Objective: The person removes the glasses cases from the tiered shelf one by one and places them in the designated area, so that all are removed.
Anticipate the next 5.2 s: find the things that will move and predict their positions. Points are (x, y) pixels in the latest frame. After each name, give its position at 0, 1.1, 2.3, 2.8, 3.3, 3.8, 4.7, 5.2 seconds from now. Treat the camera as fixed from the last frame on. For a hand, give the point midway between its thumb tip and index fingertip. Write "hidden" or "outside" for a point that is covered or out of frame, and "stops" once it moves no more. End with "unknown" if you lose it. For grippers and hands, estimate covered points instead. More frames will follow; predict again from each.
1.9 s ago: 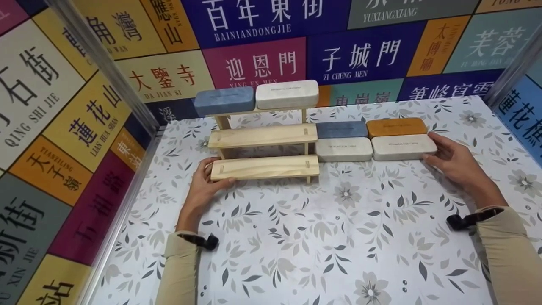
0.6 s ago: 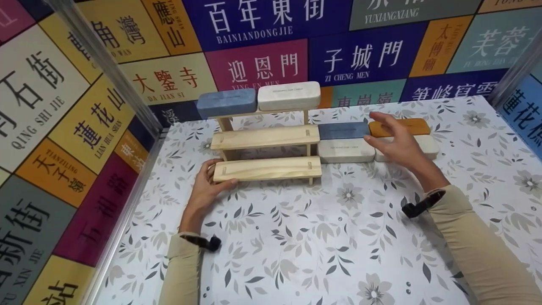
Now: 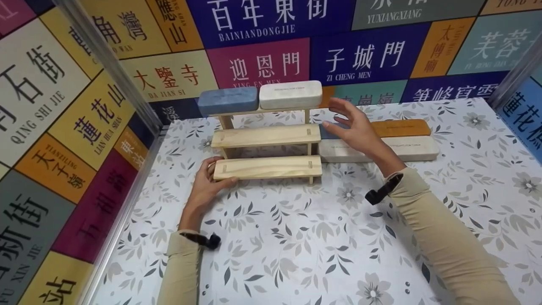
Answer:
white glasses case: (290, 95) (291, 95) (329, 106) (343, 120) (350, 136) (355, 149) (352, 165) (349, 170)
right hand: (333, 108) (319, 89) (360, 105) (373, 118) (380, 132) (386, 145) (379, 161) (376, 166)

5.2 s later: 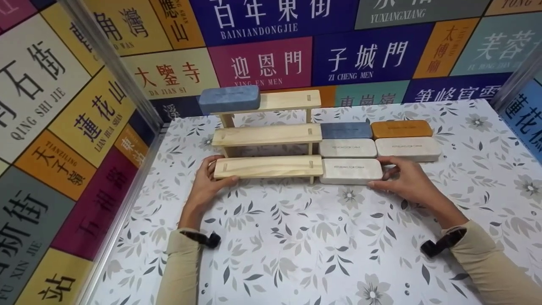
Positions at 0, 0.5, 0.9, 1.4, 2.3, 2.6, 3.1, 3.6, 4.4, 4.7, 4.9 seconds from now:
blue glasses case: (229, 100) (229, 100) (229, 100) (229, 100) (229, 100) (230, 99) (230, 99) (231, 100) (265, 108) (295, 106) (324, 104)
right hand: (377, 166) (376, 166) (373, 160) (336, 126) (269, 91) (259, 90) (256, 87) (257, 89) (290, 101) (324, 102) (353, 104)

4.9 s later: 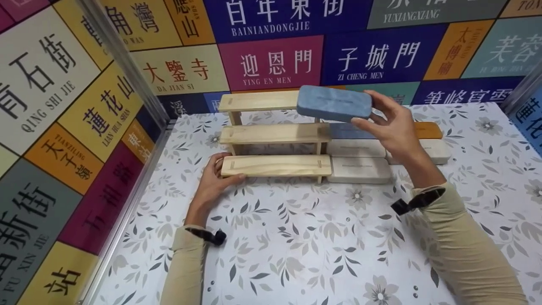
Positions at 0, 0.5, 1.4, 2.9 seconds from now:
blue glasses case: (335, 103) (388, 116) (420, 152) (423, 172)
right hand: (365, 104) (420, 117) (453, 149) (450, 167)

